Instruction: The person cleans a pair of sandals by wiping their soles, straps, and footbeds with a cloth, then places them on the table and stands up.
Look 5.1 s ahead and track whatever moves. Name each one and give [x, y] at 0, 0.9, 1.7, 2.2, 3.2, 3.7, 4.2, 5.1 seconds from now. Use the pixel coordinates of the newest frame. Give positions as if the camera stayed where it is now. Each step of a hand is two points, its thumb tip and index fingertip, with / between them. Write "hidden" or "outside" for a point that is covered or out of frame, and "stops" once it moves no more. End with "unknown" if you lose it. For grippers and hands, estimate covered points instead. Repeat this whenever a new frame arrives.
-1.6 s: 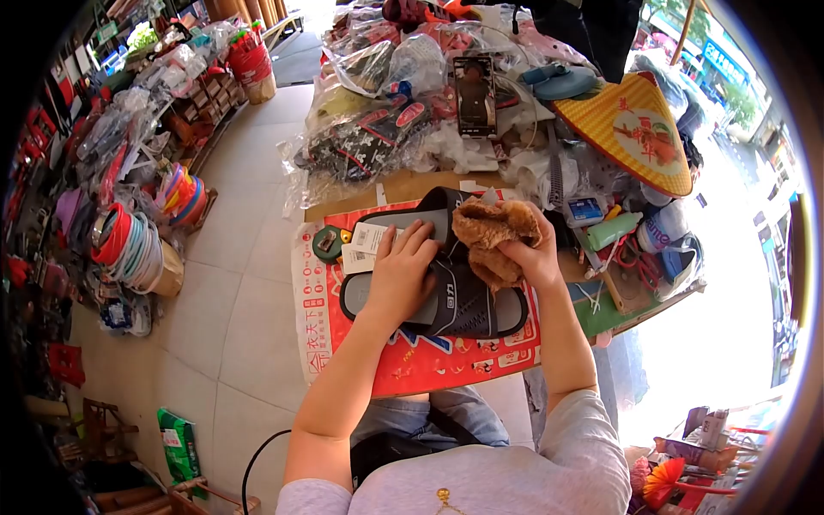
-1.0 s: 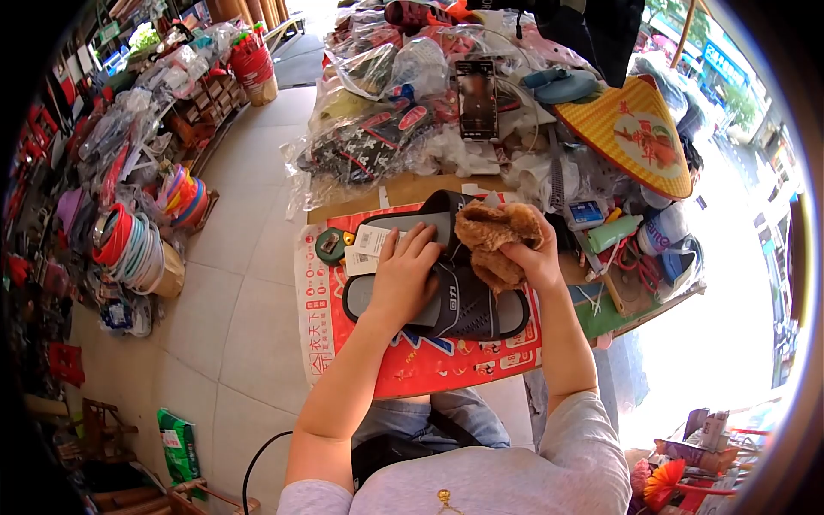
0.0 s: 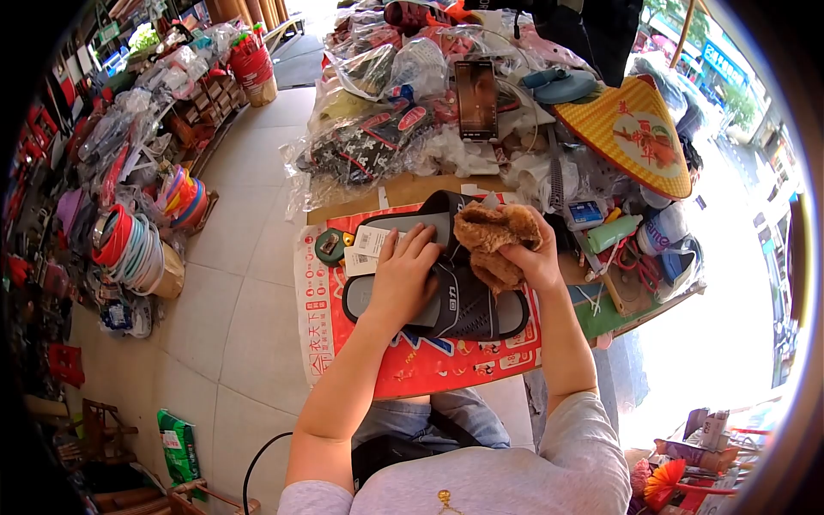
brown fuzzy cloth: [496, 239] [494, 241] [493, 240] [480, 233] [452, 219] [466, 228] [485, 226] [465, 235]

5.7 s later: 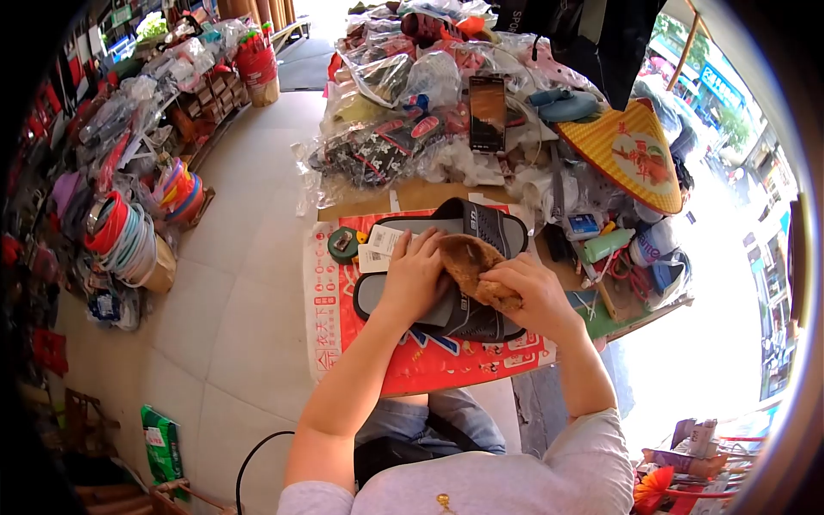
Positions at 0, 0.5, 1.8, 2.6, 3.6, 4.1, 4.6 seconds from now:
brown fuzzy cloth: [475, 269] [465, 261] [459, 263] [467, 261] stops
right hand: [500, 301]/[486, 277] [493, 292]/[482, 264] [487, 295]/[477, 268] [490, 288]/[484, 256] outside outside outside

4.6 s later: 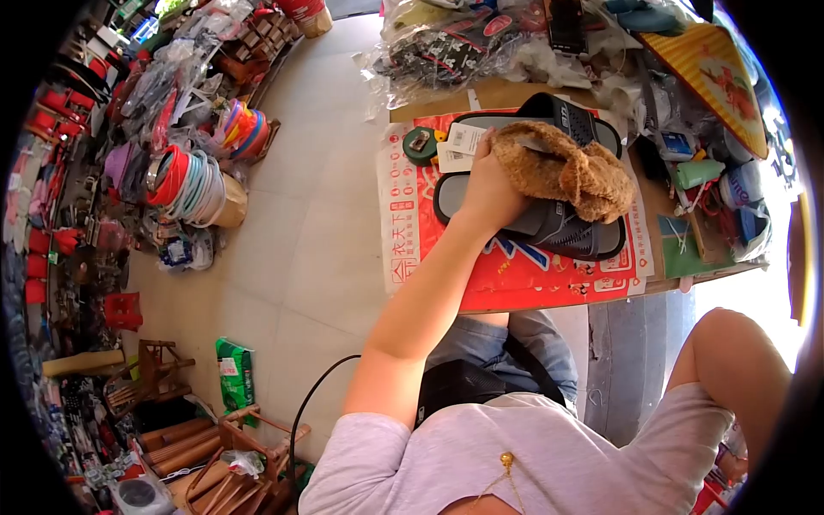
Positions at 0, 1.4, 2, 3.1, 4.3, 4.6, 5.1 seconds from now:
brown fuzzy cloth: [563, 170] [524, 162] [578, 112] [578, 125] [541, 194] [612, 204] [617, 222]
left hand: [541, 177]/[546, 147] [541, 180]/[544, 147] [522, 180]/[536, 152] [522, 180]/[534, 152] [529, 181]/[535, 153] [523, 180]/[534, 153] [522, 179]/[533, 153]
right hand: outside [537, 202]/[537, 159] [593, 134]/[597, 109] [592, 155]/[596, 125] [568, 230]/[568, 203] [620, 229]/[622, 200] [623, 234]/[628, 211]

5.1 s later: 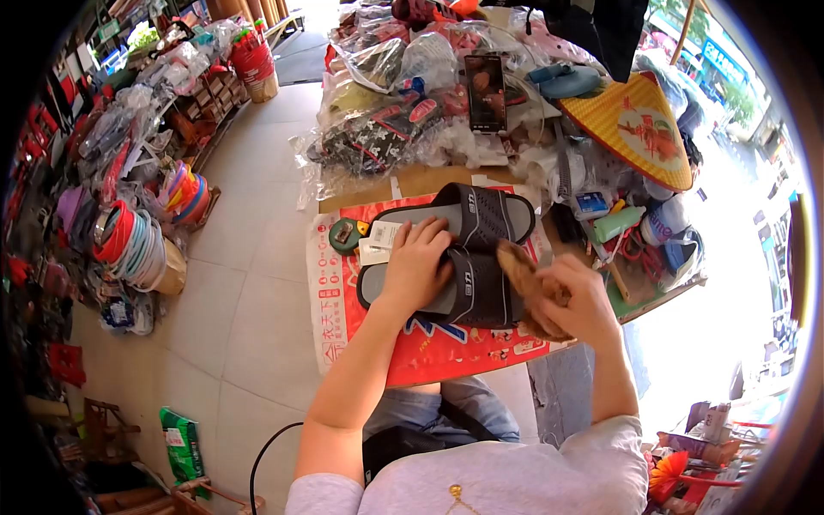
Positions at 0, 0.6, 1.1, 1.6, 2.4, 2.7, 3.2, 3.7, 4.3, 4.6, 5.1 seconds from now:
brown fuzzy cloth: [532, 288] [525, 273] [523, 268] [522, 280] [459, 265] [523, 265] [522, 263] [523, 268] [540, 241] [534, 251] [522, 295]
black and grey slide sandal: [455, 219] [455, 219] [455, 219] [455, 219] [455, 219] [455, 219] [455, 219] [455, 219] [457, 222] [458, 224] [468, 236]
right hand: [534, 302]/[536, 281] [523, 294]/[527, 273] [523, 288]/[528, 266] [527, 294]/[528, 276] [479, 290]/[483, 270] [522, 277]/[528, 256] [522, 277]/[530, 264] [525, 273]/[528, 258] [536, 232]/[535, 220] [531, 257]/[531, 246] [534, 323]/[532, 315]

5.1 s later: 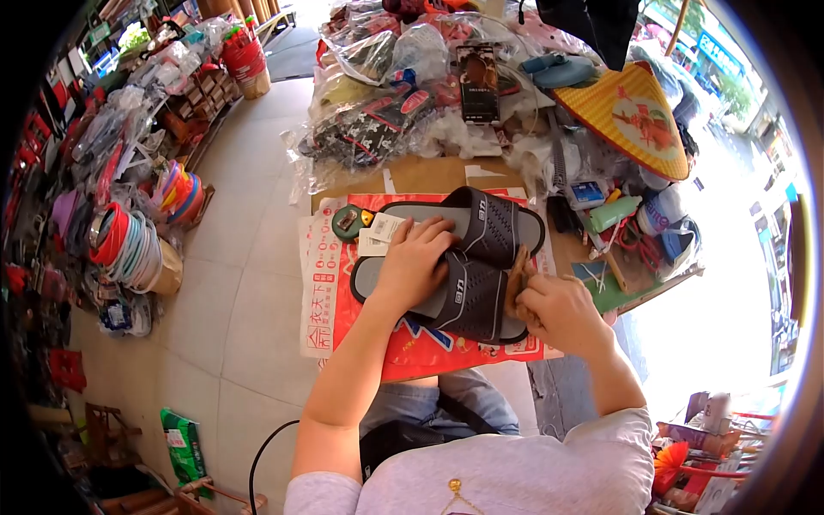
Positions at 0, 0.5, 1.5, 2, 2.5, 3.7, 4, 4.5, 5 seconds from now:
brown fuzzy cloth: [519, 286] [519, 276] [512, 288] [491, 293] [444, 284] [436, 255] [426, 259] [389, 252] [385, 269]
black and grey slide sandal: [462, 227] [445, 210] stops
black and grey slide sandal: [443, 295] [441, 277] [440, 279] [440, 279] [439, 257] [442, 281] stops
left hand: [435, 258]/[450, 239] [426, 247]/[438, 225] [427, 249]/[438, 227] [430, 250]/[438, 226] [445, 253]/[436, 224] [468, 282]/[468, 241] [425, 284]/[428, 257] [396, 296]/[409, 270] [402, 306]/[408, 265]
right hand: [531, 313]/[529, 305] [524, 293]/[517, 280] [518, 304]/[522, 297] [501, 318]/[502, 312] [465, 299]/[461, 287] [472, 198]/[472, 183] stops

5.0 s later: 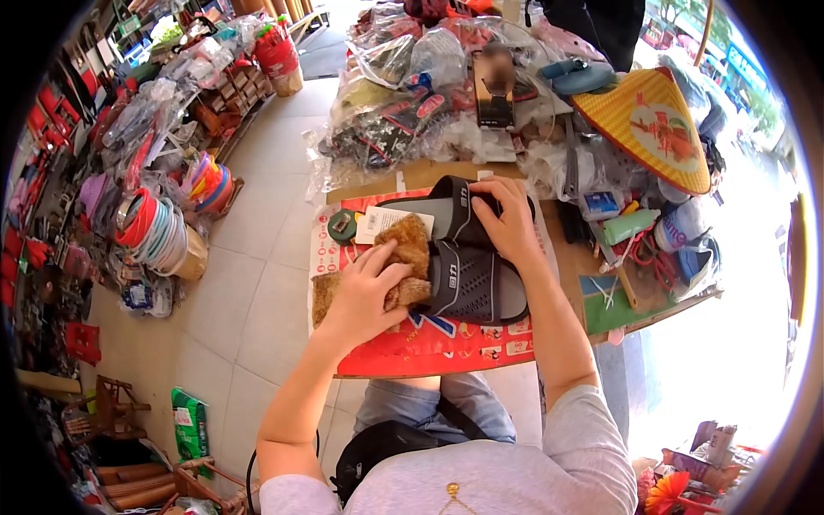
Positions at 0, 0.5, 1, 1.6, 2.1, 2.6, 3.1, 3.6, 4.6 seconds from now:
brown fuzzy cloth: [384, 268] [385, 277] [381, 275] [398, 249] [403, 223] [402, 217] [404, 214] [409, 237] [395, 249]
left hand: [399, 305]/[406, 265] [396, 304]/[411, 271] [382, 300]/[395, 264] [398, 253]/[411, 218] [418, 226]/[430, 196] [431, 218]/[439, 191] [435, 213]/[440, 187] [432, 230]/[426, 199] [354, 229]/[347, 199]

